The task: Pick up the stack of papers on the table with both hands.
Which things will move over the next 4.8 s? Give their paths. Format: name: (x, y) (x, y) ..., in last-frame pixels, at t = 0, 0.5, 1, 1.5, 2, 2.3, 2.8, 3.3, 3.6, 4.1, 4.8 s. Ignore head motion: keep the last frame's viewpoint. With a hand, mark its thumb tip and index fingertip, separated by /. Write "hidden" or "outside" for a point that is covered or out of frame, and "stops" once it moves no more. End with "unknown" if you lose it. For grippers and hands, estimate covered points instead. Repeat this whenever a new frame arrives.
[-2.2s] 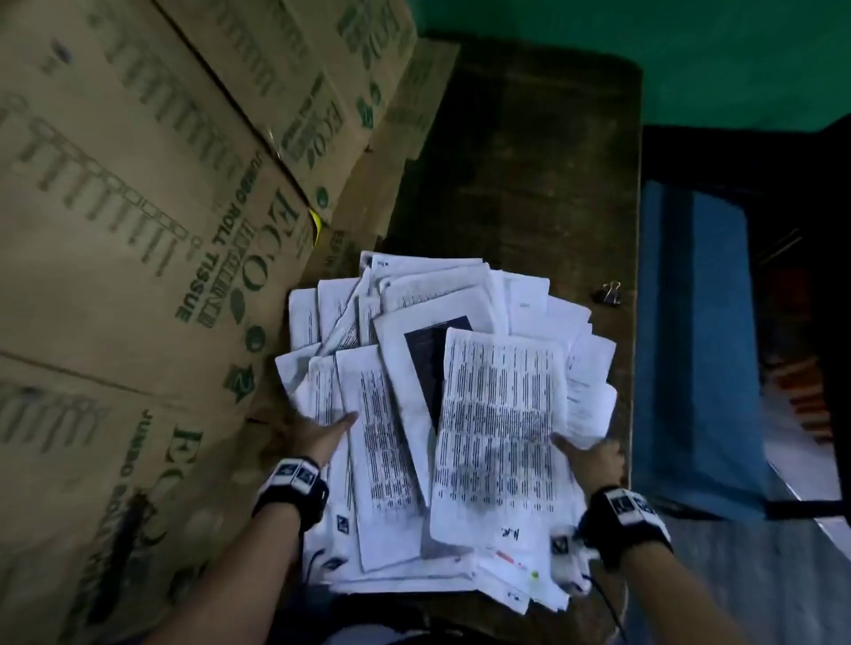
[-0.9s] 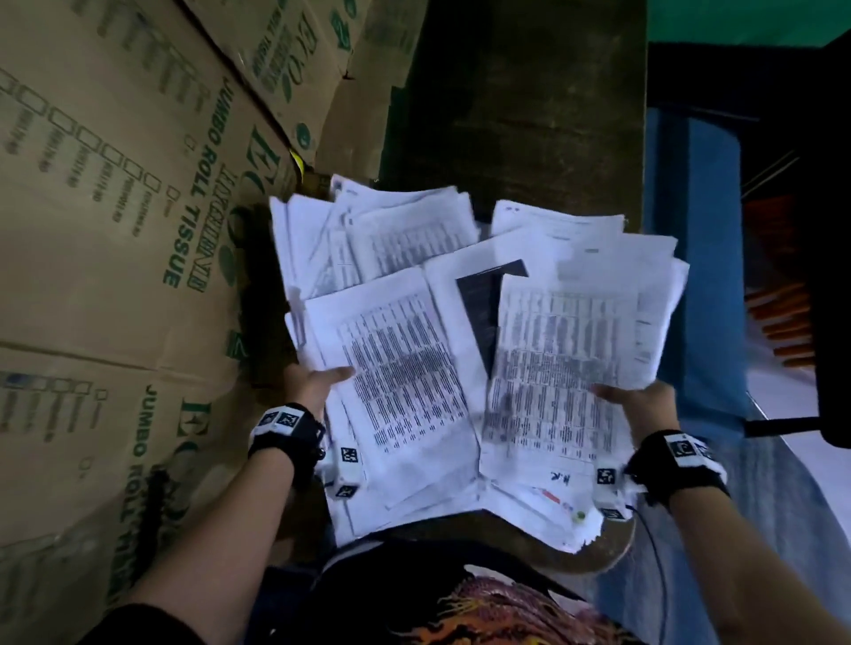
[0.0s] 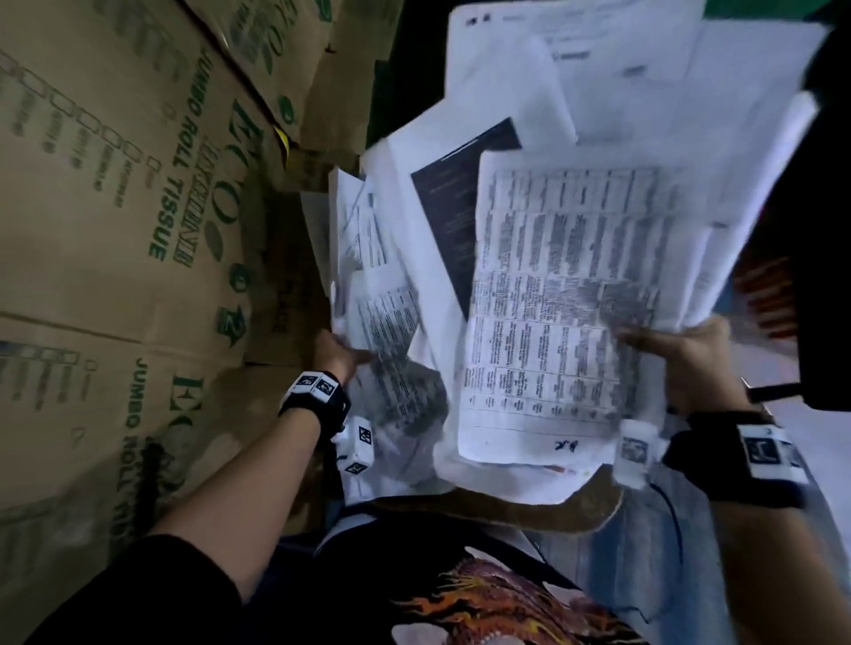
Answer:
stack of printed papers: (532, 293) (473, 295) (432, 337) (435, 331) (441, 332) (438, 334) (444, 346) (496, 163) (518, 174) (517, 171) (502, 194)
left hand: (377, 354)/(344, 344) (346, 332)/(330, 334) (385, 327)/(357, 330) (386, 342)/(346, 339) (390, 339)/(345, 321) (387, 348)/(353, 346) (404, 345)/(363, 324) (402, 257)/(379, 229) (397, 268)/(374, 251) (399, 272)/(385, 257) (417, 240)/(391, 222)
right hand: (617, 333)/(628, 301) (534, 316)/(535, 300) (481, 341)/(506, 318) (495, 331)/(525, 327) (494, 343)/(511, 331) (496, 345)/(508, 322) (489, 347)/(514, 335) (561, 260)/(592, 240) (560, 288)/(592, 262) (570, 268)/(588, 252) (543, 250)/(573, 227)

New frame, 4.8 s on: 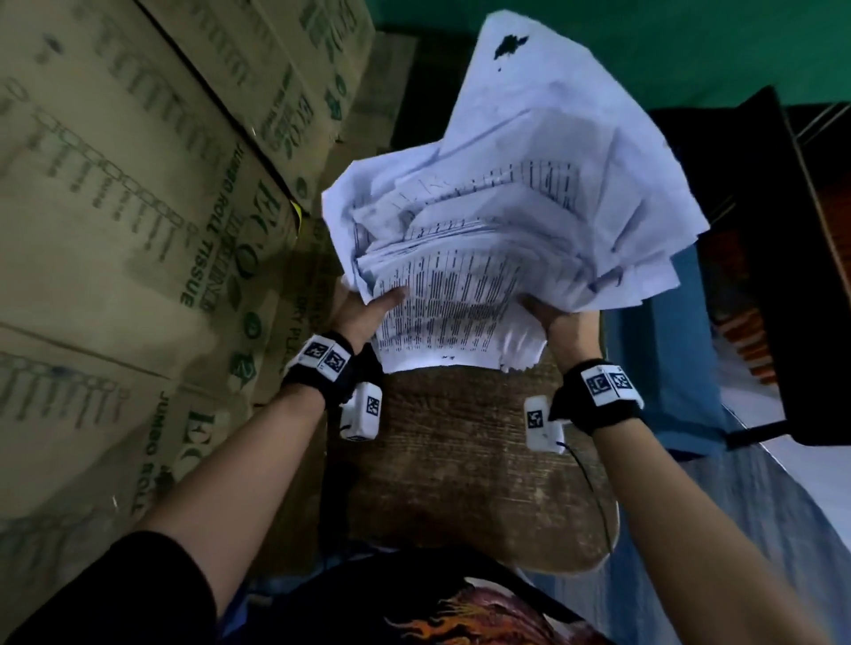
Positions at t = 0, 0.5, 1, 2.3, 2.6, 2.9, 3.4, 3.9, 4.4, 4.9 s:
stack of printed papers: (479, 246) (489, 258) (474, 245) (489, 221) (494, 274) (491, 253) (478, 254) (483, 264) (480, 309) (463, 392)
printed sheet with ink blot: (545, 80) (574, 110) (522, 79) hidden (554, 164) (532, 119) (515, 128) (525, 124) (458, 106) hidden
left hand: (410, 285)/(388, 271) (413, 316)/(396, 286) (400, 300)/(390, 260) (405, 261)/(378, 236) (410, 305)/(402, 280) (414, 299)/(411, 258) (420, 291)/(398, 241) (424, 303)/(411, 261) (396, 316)/(397, 314) (412, 397)/(379, 368)
right hand: (516, 290)/(542, 272) (538, 302)/(551, 272) (540, 268)/(558, 241) (526, 265)/(546, 230) (550, 315)/(552, 291) (532, 310)/(548, 278) (534, 302)/(546, 265) (531, 299)/(550, 274) (536, 294)/(539, 275) (495, 354)/(512, 356)

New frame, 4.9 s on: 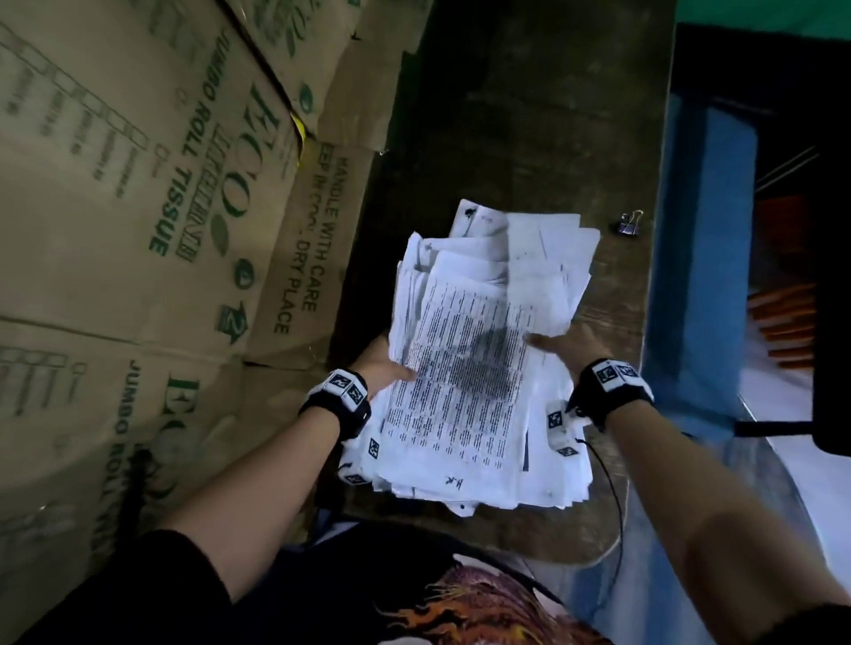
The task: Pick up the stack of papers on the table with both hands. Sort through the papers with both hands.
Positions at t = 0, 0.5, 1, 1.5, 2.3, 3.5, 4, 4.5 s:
stack of printed papers: (479, 372) (475, 361) (482, 358) (481, 357) (488, 350) hidden (566, 267) (522, 285)
printed sheet with ink blot: hidden hidden hidden hidden (521, 165) hidden hidden (549, 25)
left hand: (422, 375)/(387, 334) (418, 353)/(402, 276) (483, 317)/(485, 261) (491, 312)/(496, 286) (450, 304)/(471, 292) unknown
right hand: (520, 334)/(538, 336) (533, 269)/(551, 254) (526, 257)/(549, 259) (534, 288)/(543, 283) (561, 337)/(564, 327) unknown

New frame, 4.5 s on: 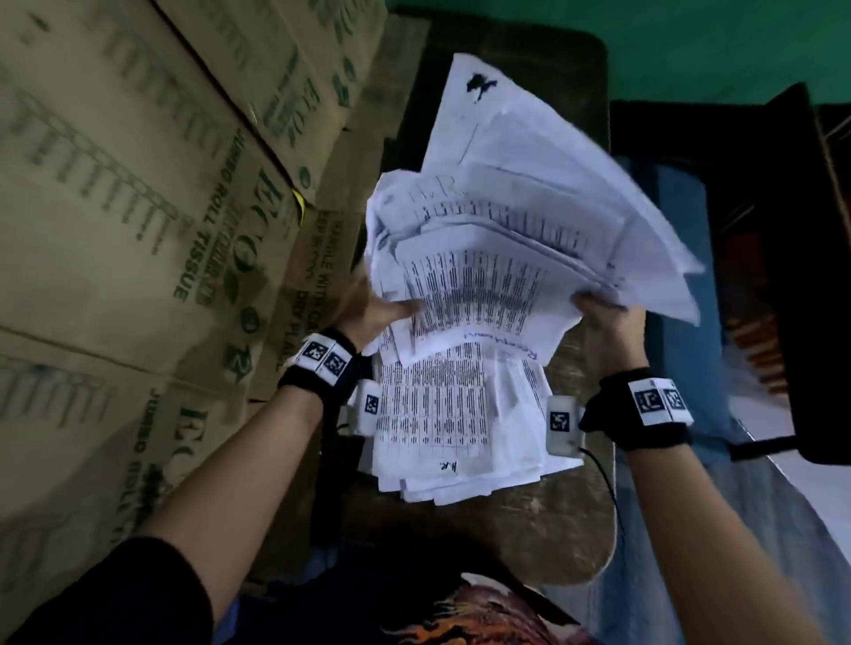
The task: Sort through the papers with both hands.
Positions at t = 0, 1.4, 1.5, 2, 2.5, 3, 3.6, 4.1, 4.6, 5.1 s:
stack of printed papers: (481, 306) (477, 296) (474, 290) (470, 300) (468, 300) (472, 307) (455, 385) (453, 389) (458, 394) (482, 390)
printed paper sheet: hidden hidden hidden hidden hidden (524, 113) (455, 246) stops
printed sheet with ink blot: (479, 113) (464, 115) (471, 89) (448, 142) (410, 136) (404, 128) (399, 261) stops
left hand: (435, 291)/(396, 264) (431, 293)/(414, 257) (437, 274)/(414, 255) (424, 284)/(402, 236) (428, 289)/(391, 263) (387, 279)/(386, 275) (396, 352)/(369, 350) (390, 345)/(386, 349) (417, 350)/(377, 340) (417, 374)/(381, 346)
right hand: (568, 297)/(564, 285) (556, 293)/(552, 262) (538, 277)/(545, 245) (561, 287)/(557, 269) (543, 292)/(546, 276) (525, 299)/(549, 277) (492, 343)/(501, 296) (432, 343)/(427, 300) (485, 329)/(468, 331) (525, 315)/(498, 317)

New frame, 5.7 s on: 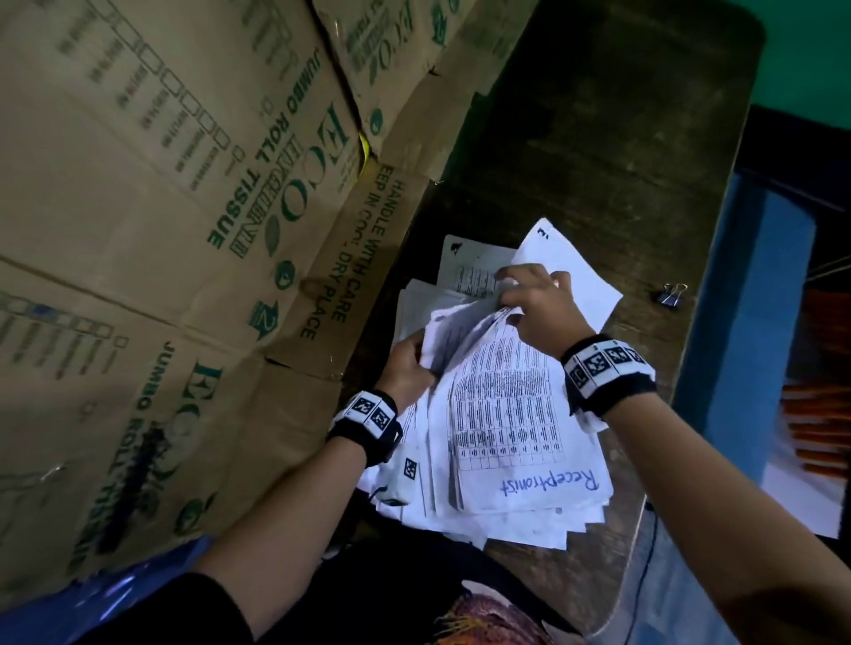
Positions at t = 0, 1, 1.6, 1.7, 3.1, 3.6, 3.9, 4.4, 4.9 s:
stack of printed papers: (499, 412) (493, 409) (484, 411) (482, 411) (480, 400) (490, 404) (471, 428) (476, 410) (478, 405)
printed paper sheet: (569, 266) (558, 254) (739, 354) (685, 412) (470, 390) (471, 408) (456, 430) hidden hidden
printed sheet with ink blot: (472, 266) (472, 266) hidden hidden (508, 255) (664, 186) (616, 309) (470, 410) (470, 404)
left hand: (438, 379)/(443, 332) (453, 378)/(447, 366) (430, 370)/(434, 357) (433, 370)/(432, 352) (425, 380)/(399, 336) (428, 382)/(393, 334) (438, 390)/(394, 339) (419, 373)/(389, 354) (441, 385)/(389, 362)
right hand: (512, 322)/(501, 309) (599, 235)/(605, 234) (773, 244)/(757, 232) (687, 277)/(675, 273) (554, 261)/(559, 264) (789, 135)/(814, 105) (729, 205)/(741, 194) (529, 337)/(529, 327) (580, 385)/(581, 380)

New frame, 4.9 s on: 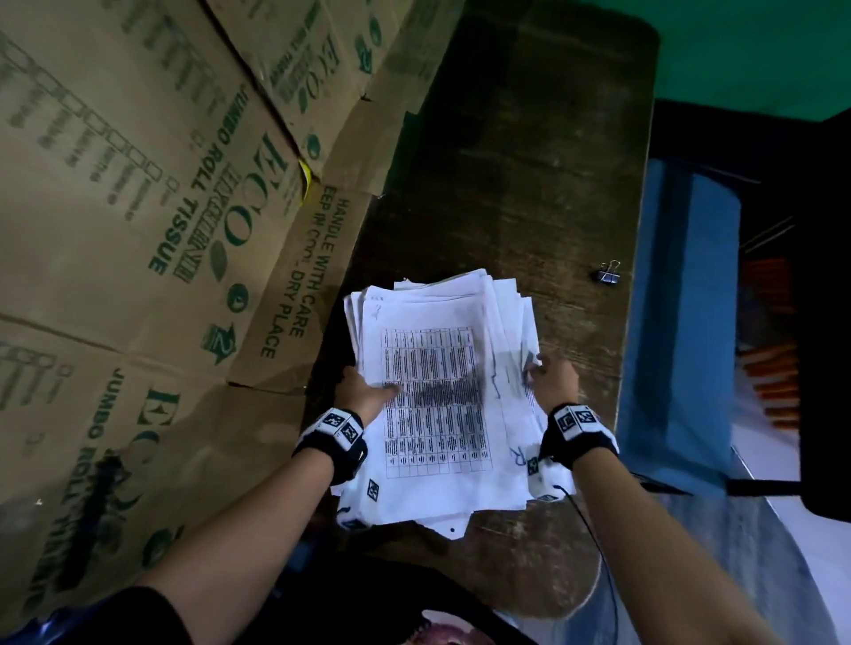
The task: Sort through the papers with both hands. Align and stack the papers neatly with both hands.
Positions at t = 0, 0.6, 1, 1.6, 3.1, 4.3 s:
stack of printed papers: (441, 399) (447, 391) (450, 393) (451, 393) (451, 427) (498, 315)
printed sheet with ink blot: (432, 399) (427, 377) hidden hidden (445, 421) (485, 331)
left hand: (401, 384)/(351, 370) (511, 385)/(467, 343) (492, 371)/(474, 361) (469, 364)/(457, 342) (412, 420)/(366, 396) (427, 334)/(422, 281)
right hand: (534, 367)/(537, 362) (523, 355)/(521, 350) (510, 346)/(510, 349) (508, 373)/(500, 368) (497, 447)/(514, 445) (559, 371)/(589, 322)

